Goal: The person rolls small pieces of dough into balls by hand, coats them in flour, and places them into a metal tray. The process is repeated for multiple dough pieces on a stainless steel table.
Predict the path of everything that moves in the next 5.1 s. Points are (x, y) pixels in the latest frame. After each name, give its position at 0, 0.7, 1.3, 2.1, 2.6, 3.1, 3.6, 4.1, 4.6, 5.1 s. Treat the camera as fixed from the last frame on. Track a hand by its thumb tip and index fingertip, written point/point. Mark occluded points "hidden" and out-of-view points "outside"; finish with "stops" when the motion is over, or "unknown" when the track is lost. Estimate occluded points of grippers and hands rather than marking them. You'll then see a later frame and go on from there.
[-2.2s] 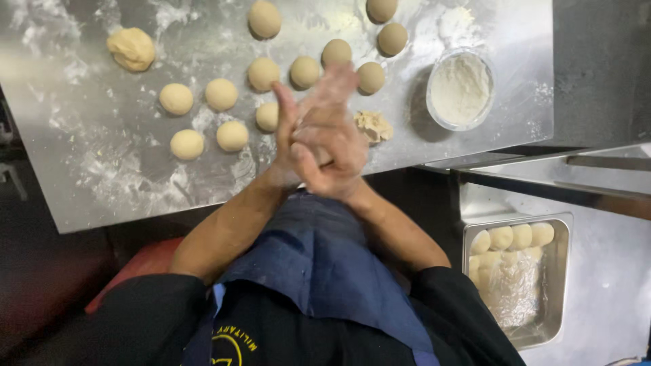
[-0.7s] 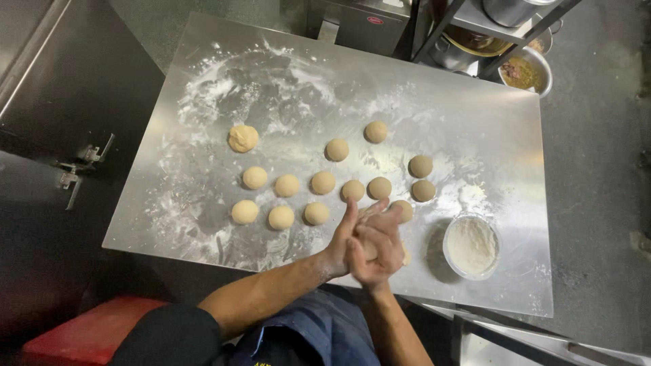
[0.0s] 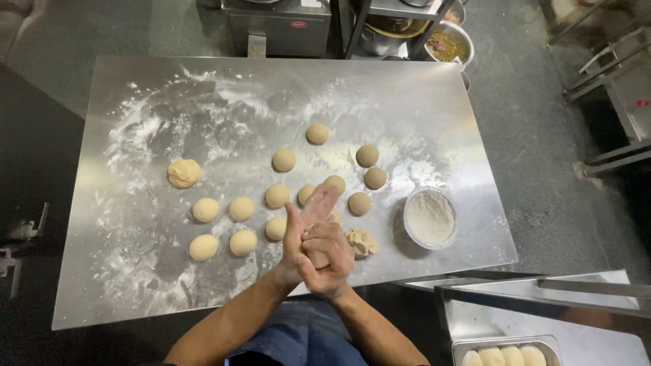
smooth dough ball: (318, 257) (317, 248) (315, 250) (312, 253) (302, 217) (225, 147) (235, 186) stops
piece of dough: (184, 173) (184, 173) (184, 173) (184, 173) (184, 173) (184, 173) (204, 178) (331, 182) (421, 216) (423, 220)
left hand: (281, 201)/(329, 189) (275, 199)/(325, 191) (281, 197)/(330, 189) (283, 199)/(325, 195) (266, 211)/(278, 203) (119, 324)/(132, 309) (129, 328)/(140, 314) (174, 261)/(191, 253) (290, 225)/(301, 226) (271, 234)/(282, 233)
right hand: (301, 244)/(309, 234) (302, 242)/(308, 232) (300, 243)/(307, 231) (293, 239)/(302, 227) (310, 201)/(300, 204) (209, 149)/(213, 144) (204, 186)/(199, 170) (331, 187)/(332, 170) (421, 217)/(422, 211) (421, 219)/(429, 210)

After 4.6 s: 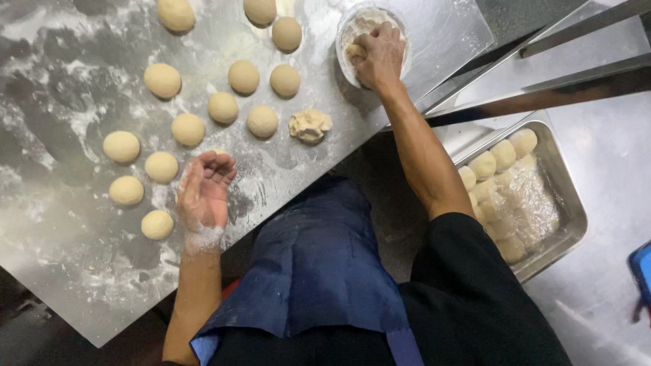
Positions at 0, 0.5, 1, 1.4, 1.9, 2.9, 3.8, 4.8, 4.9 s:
piece of dough: (357, 51) (362, 53) (361, 46) (254, 119) (212, 162) (216, 157) (261, 158) (250, 153) (261, 151)
left hand: (195, 165)/(211, 155) (187, 180)/(202, 169) (204, 174)/(216, 165) (219, 103)/(257, 81) (155, 148)/(225, 103) (151, 163)/(217, 93) (258, 163)/(249, 135) (233, 166)/(239, 126) (184, 158)/(206, 109)
right hand: (358, 50)/(357, 41) (360, 52)/(366, 34) (360, 48)/(361, 39) (270, 116)/(260, 96) (194, 169)/(192, 162) (212, 173)/(207, 160) (257, 166)/(254, 150) (282, 127)/(262, 131) (259, 134)/(245, 132)

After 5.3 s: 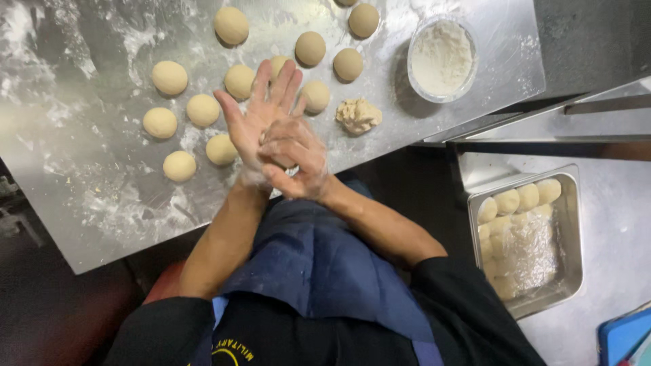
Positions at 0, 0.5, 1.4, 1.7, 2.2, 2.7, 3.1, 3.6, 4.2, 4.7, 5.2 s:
piece of dough: (284, 156) (298, 172) (320, 149) (319, 153) (322, 162) (335, 160) (339, 158) (342, 150) (324, 140) (343, 145) (390, 118)
left hand: (213, 97)/(274, 62) (205, 115)/(276, 63) (245, 112)/(321, 72) (235, 118)/(314, 77) (246, 102)/(331, 88) (278, 99)/(357, 95) (293, 99)/(361, 100) (288, 98)/(360, 92) (277, 83)/(363, 75) (289, 93)/(371, 88) (317, 92)/(336, 84)
right hand: (275, 147)/(267, 134) (281, 154)/(279, 149) (293, 150)/(296, 136) (292, 160)/(294, 151) (298, 162)/(303, 151) (331, 165)/(341, 156) (317, 160)/(338, 146) (316, 152)/(335, 133) (394, 137)/(403, 119) (315, 142)/(330, 133) (416, 100)/(394, 95)

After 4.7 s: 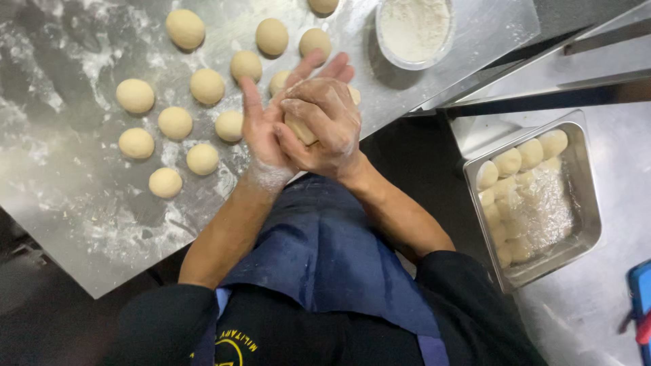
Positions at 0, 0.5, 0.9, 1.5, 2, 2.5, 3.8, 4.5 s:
piece of dough: (302, 127) (369, 87) (403, 5) (389, 29) (386, 21) (393, 32) (489, 186) (507, 193)
left hand: (231, 81)/(324, 58) (277, 75)/(300, 61) (185, 149)/(206, 138) (175, 157)/(194, 146) (176, 157)/(192, 147) (181, 156)/(197, 148) (279, 139)/(290, 136) (239, 144)/(251, 136)
right hand: (270, 129)/(281, 116) (392, 62)/(368, 61) outside (388, 41)/(400, 10) (388, 38)/(397, 9) (393, 40)/(401, 11) (488, 185)/(488, 178) (499, 145)/(503, 135)

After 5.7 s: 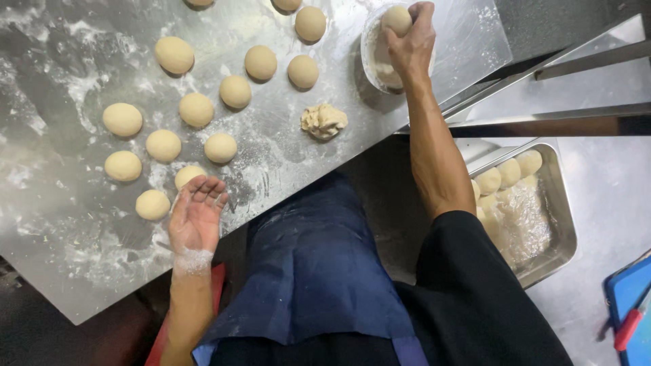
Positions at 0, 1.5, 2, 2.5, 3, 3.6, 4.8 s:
smooth dough ball: (396, 21) (537, 223) (498, 213) (504, 208) stops
smooth dough ball: (302, 71) (302, 71) (302, 71) (302, 71) (302, 71) (306, 96) (393, 74)
left hand: (183, 191)/(202, 178) (282, 159)/(294, 159) (285, 167)/(297, 164) (280, 165)/(293, 162) (241, 184)/(255, 175) (182, 209)/(198, 197) (190, 214)/(206, 201)
right hand: (393, 23)/(417, 7) (528, 222)/(541, 212) (497, 211)/(501, 204) (518, 224)/(515, 220) (357, 110)/(357, 96) (305, 96)/(313, 66) (388, 79)/(395, 61)

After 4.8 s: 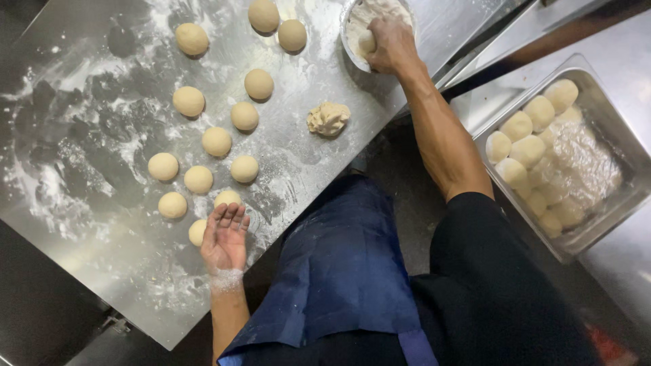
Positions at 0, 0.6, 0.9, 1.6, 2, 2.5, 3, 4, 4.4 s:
smooth dough ball: (367, 42) (615, 137) (568, 136) (543, 138) stops
smooth dough ball: (244, 116) (244, 116) (244, 116) (244, 116) (244, 116) (248, 103) (348, 23) (351, 40) (491, 150)
left hand: (208, 222)/(221, 209) (239, 181)/(254, 174) (249, 182)/(262, 174) (244, 183)/(257, 177) (230, 191)/(242, 181) (191, 224)/(203, 210) (182, 222)/(193, 208) (212, 199)/(225, 187) (219, 170)/(235, 163)
right hand: (368, 49)/(371, 28) (582, 146)/(603, 134) (558, 137)/(567, 128) (556, 138)/(560, 136) (349, 126)/(344, 113) (244, 98)/(248, 95) (340, 28)/(349, 7) (347, 50)/(356, 31) (486, 162)/(488, 133)

